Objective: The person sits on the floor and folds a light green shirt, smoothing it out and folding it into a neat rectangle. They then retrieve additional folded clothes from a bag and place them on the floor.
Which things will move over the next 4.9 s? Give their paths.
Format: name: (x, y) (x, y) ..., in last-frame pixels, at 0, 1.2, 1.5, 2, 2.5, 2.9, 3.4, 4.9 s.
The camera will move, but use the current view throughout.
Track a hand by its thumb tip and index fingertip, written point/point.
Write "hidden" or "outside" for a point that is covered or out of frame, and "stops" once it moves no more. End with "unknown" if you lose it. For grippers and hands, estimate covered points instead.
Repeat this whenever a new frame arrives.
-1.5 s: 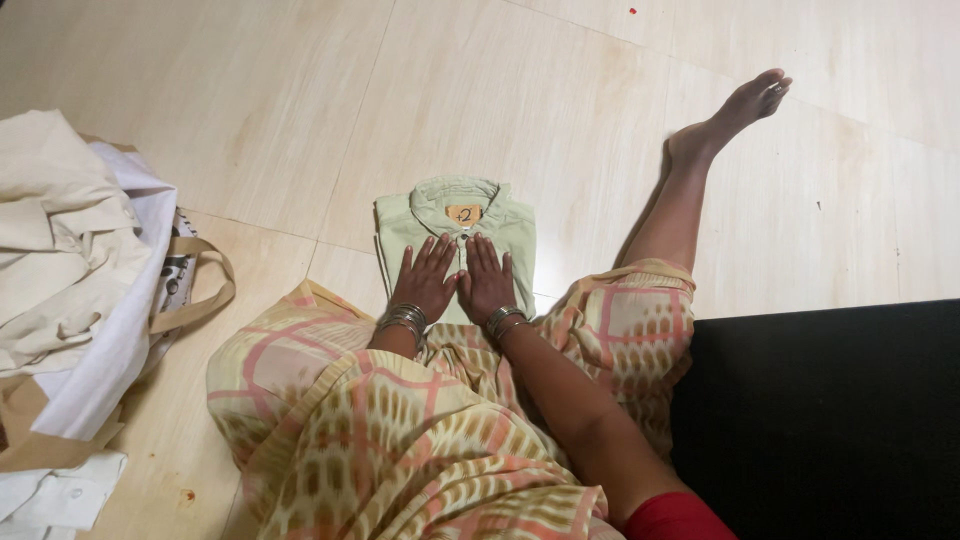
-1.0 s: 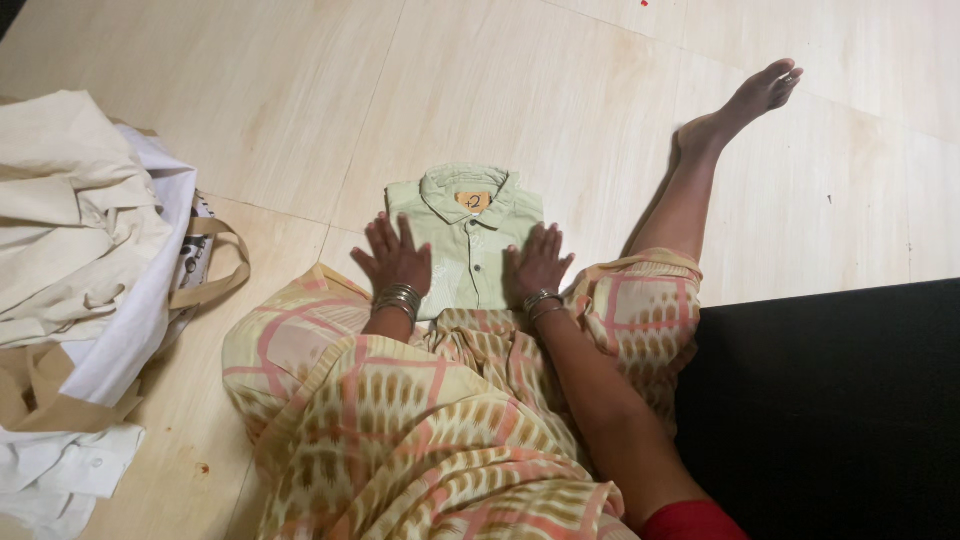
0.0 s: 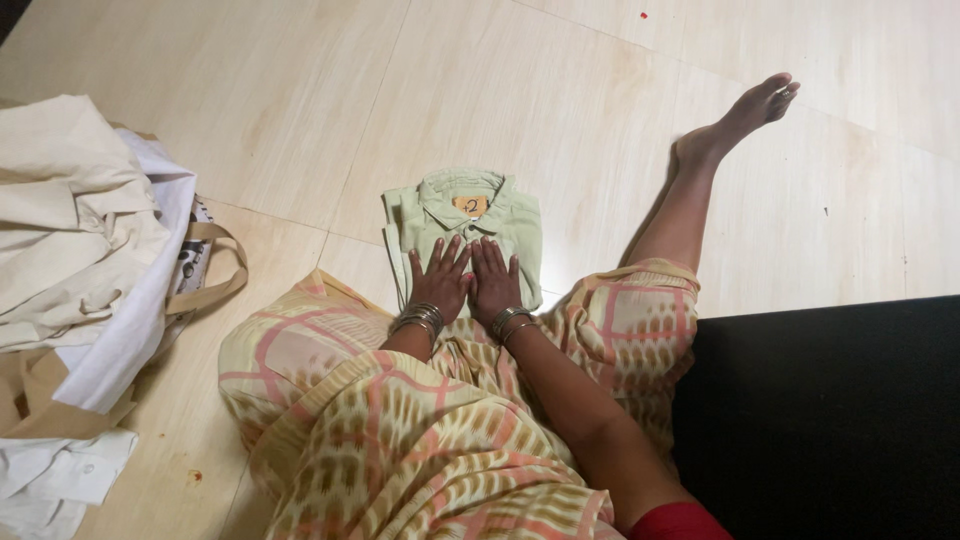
light green shirt: (463, 243) (476, 247) (463, 252) (454, 272) (454, 272) (454, 272) hidden hidden
cream shirt: (67, 222) (67, 222) (67, 222) (67, 222) (63, 229) (260, 174) (457, 261) (462, 264)
white and tan tote bag: (125, 312) (125, 312) (125, 312) (125, 312) (125, 312) (125, 312) (125, 312) outside
left hand: (468, 271)/(464, 238) (444, 278)/(415, 259) (406, 246)/(370, 221) (196, 238)/(95, 217) (137, 234)/(119, 195) (238, 232)/(248, 166) (476, 339)/(518, 294) (189, 188)/(183, 166)
right hand: (469, 273)/(477, 237) (515, 274)/(551, 256) (507, 280)/(541, 253) (478, 269)/(501, 232) (475, 269)/(489, 240) (428, 230)/(394, 232) (485, 241)/(448, 244) (466, 296)/(474, 258)

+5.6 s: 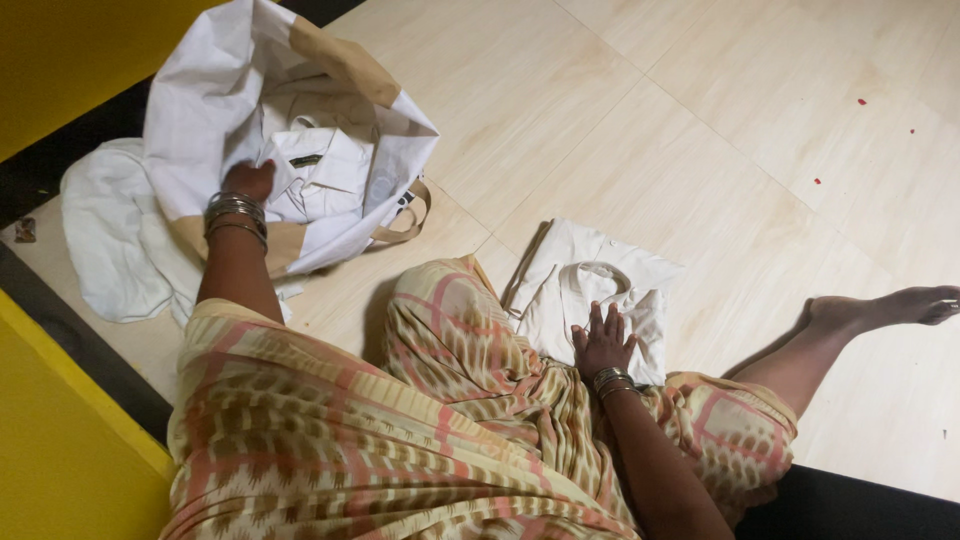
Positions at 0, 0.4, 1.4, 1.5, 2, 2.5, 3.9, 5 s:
white and tan tote bag: (293, 143) (332, 126) stops
white shirt with dark collar label: (319, 168) (323, 171) (276, 97) (282, 84) (518, 69) (488, 201) (457, 149) (457, 149)
camouflage garment: hidden hidden (321, 197) (321, 197) (321, 197) (321, 197) (303, 82) (518, 200)
left hand: (275, 161)/(248, 162) (343, 232)/(313, 162) (251, 90)/(243, 69) (244, 72)/(237, 47) (497, 98)/(492, 42) (498, 219)/(508, 195) (264, 81)/(239, 13) (519, 276)/(536, 255)
right hand: (575, 330)/(597, 304) (574, 330)/(595, 304) (571, 331)/(593, 305) (572, 330)/(594, 304) (573, 332)/(595, 307) (574, 331)/(596, 305) (578, 304)/(594, 287) (542, 243)/(548, 233)

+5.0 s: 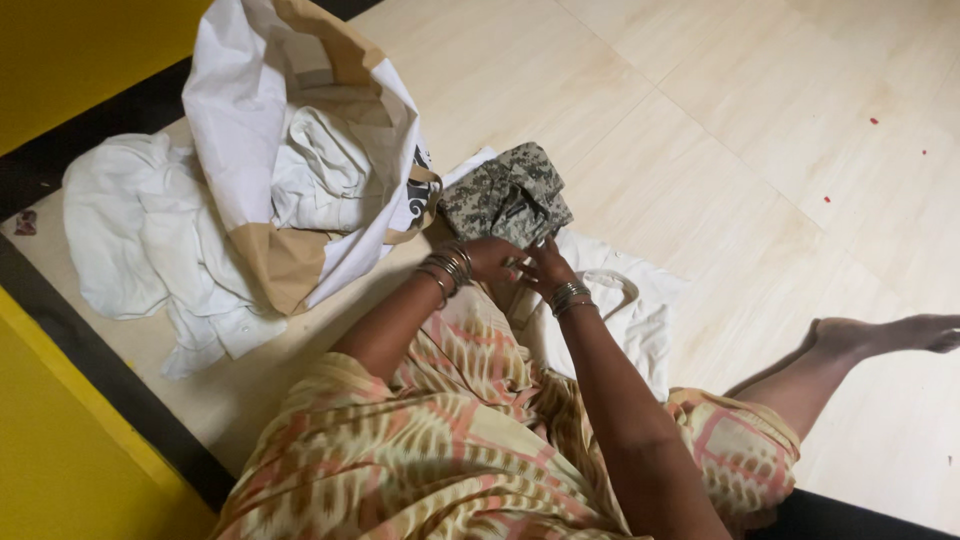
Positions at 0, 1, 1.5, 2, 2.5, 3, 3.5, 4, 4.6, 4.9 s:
cream shirt: (605, 312) (605, 312) (605, 312) (605, 312) (605, 312) (605, 312) (574, 291) (581, 301) (511, 65) outside
camouflage garment: (506, 198) (494, 165) stops
pale yellow printed shirt: hidden hidden (265, 51) (368, 15) (469, 164) stops
white shirt with brown stains: (322, 172) (314, 138) outside (395, 79) (525, 147) (521, 153) (513, 143) stops
left hand: (512, 277)/(530, 257) (351, 185)/(355, 149) (206, 35)/(208, 17) (368, 7)/outside (494, 218)/(526, 200) (506, 214)/(529, 190) (532, 273)/(499, 250) (559, 298)/(551, 296) (445, 111)/(444, 79) (165, 52)/(94, 37)
right hand: (537, 246)/(544, 236) (554, 276)/(554, 269) (568, 283)/(565, 275) (577, 278)/(566, 272) (579, 286)/(572, 276) (627, 313)/(637, 304) (590, 315)/(640, 322) (613, 316)/(613, 315) (573, 146)/(605, 105) (344, 71)/outside

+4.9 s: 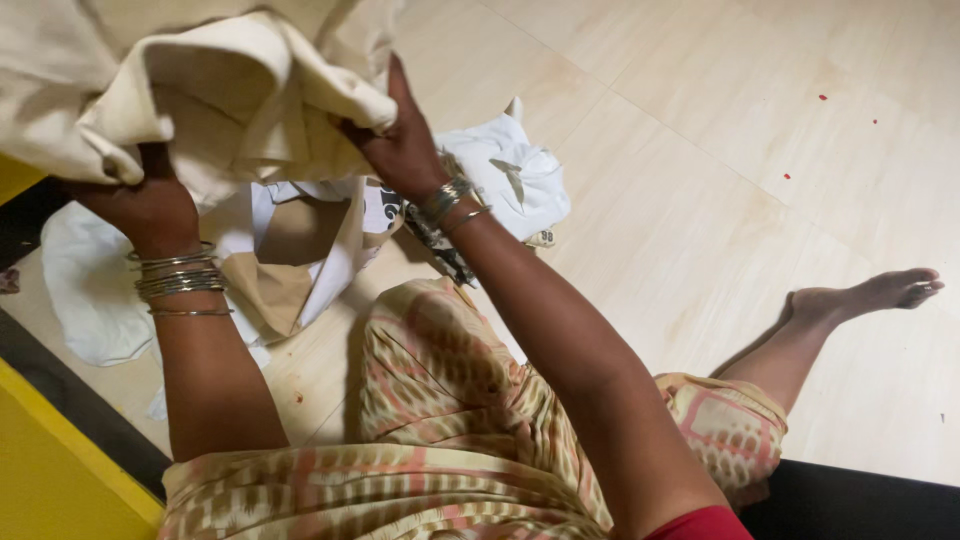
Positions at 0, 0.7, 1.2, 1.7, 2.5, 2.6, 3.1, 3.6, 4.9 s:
light green shirt: hidden (336, 153) (302, 178) (288, 173) hidden hidden hidden hidden hidden
cream shirt: (202, 83) (286, 189) (258, 230) (255, 216) (309, 246) (313, 242) (327, 253) (330, 231) (312, 225)
white and tan tote bag: (293, 247) (293, 247) (293, 247) (293, 228) (336, 225) (337, 222) (335, 220) (313, 219) (291, 214)
left hand: (162, 134)/(92, 129) (288, 235)/(258, 223) (266, 283)/(232, 279) (281, 273)/(247, 258) (270, 262)/(264, 232) (271, 257)/(275, 235) (266, 217)/(260, 208) (308, 211)/(294, 199) (398, 238)/(381, 185)
right hand: (337, 128)/(392, 47) (358, 212)/(329, 166) (352, 234)/(363, 209) (373, 220)/(374, 224) (441, 213)/(434, 221) (448, 216)/(438, 222) (468, 215)/(458, 221) (458, 200)/(457, 210) (532, 267)/(534, 254)

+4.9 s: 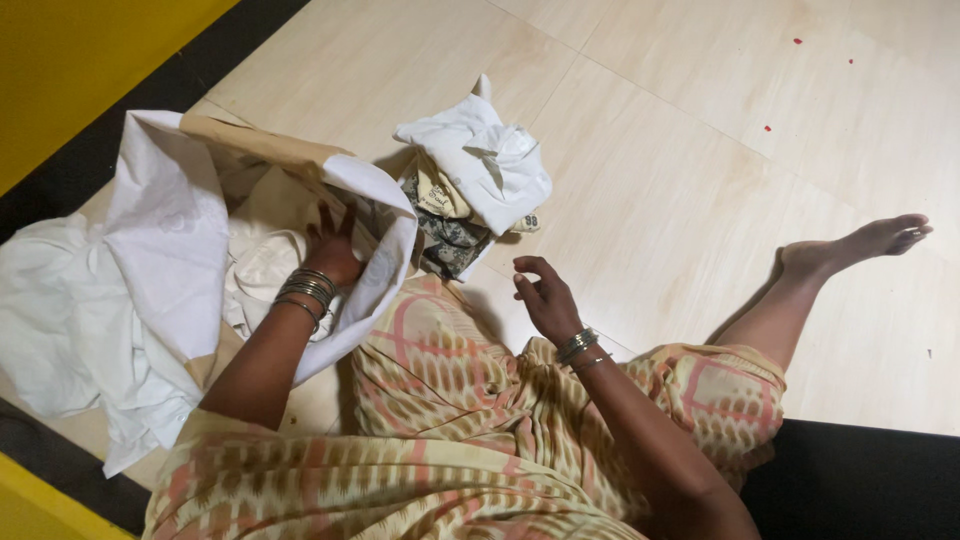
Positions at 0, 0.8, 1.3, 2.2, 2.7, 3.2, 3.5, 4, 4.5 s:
cream shirt: (278, 252) (253, 240) stops
white and tan tote bag: (255, 240) (232, 214) (248, 240) stops
white shirt with brown stains: (480, 156) (480, 156) (477, 151) (535, 320) (540, 328) (540, 296) (533, 301) (526, 304) (541, 352)
left hand: (373, 255)/(348, 201) (323, 147)/(304, 126) (498, 265)/(500, 258) (512, 269)/(549, 271) (518, 278)/(544, 278) (499, 272)/(512, 264) (469, 261)/(468, 253) (507, 354)/(545, 342) (476, 370)/(505, 354)
right hand: (516, 276)/(517, 262) (494, 247)/(514, 204) (495, 214)/(492, 196) (521, 403)/(505, 388) (596, 325)/(617, 284) (590, 297)/(633, 256) (590, 314)/(610, 306) (532, 402)/(533, 370) (597, 513)/(560, 448)

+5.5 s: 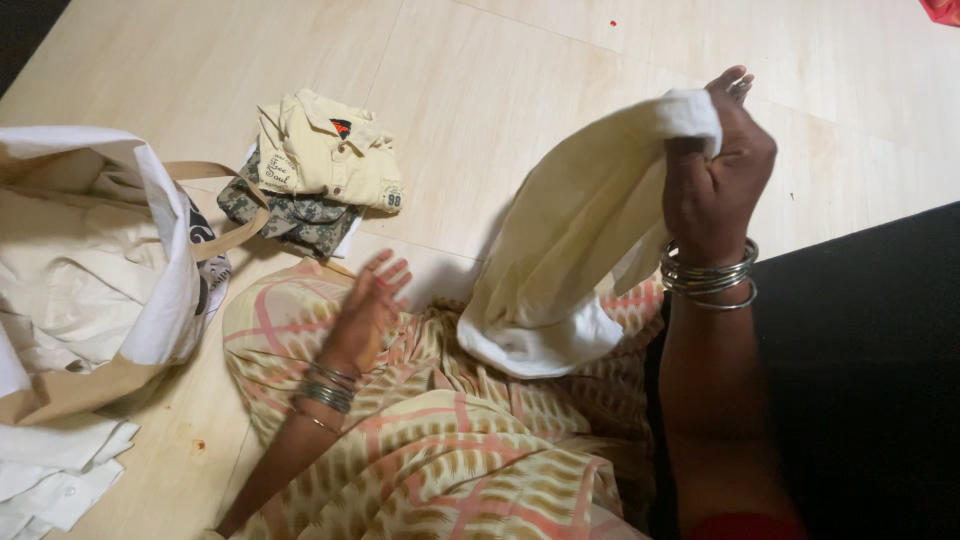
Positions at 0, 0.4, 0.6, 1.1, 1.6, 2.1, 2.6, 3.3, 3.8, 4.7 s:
white shirt with brown stains: (578, 240) (606, 194) (632, 195) (510, 118) (475, 126) (492, 128) (556, 81) (531, 117) (523, 121) (521, 132)
left hand: (383, 280)/(387, 254) (492, 289)/(488, 266) (473, 264)/(481, 243) (233, 17)/outside (286, 123)/(284, 115) (305, 66)/(302, 59) unknown
right hand: (688, 119)/(662, 114) (826, 87)/(737, 89) outside/(872, 30) (944, 13)/(898, 21) (857, 24)/(836, 32) (857, 36)/(844, 35) (839, 101)/(835, 91) (555, 245)/(546, 221) (484, 299)/(478, 266) (517, 229)/(512, 242)

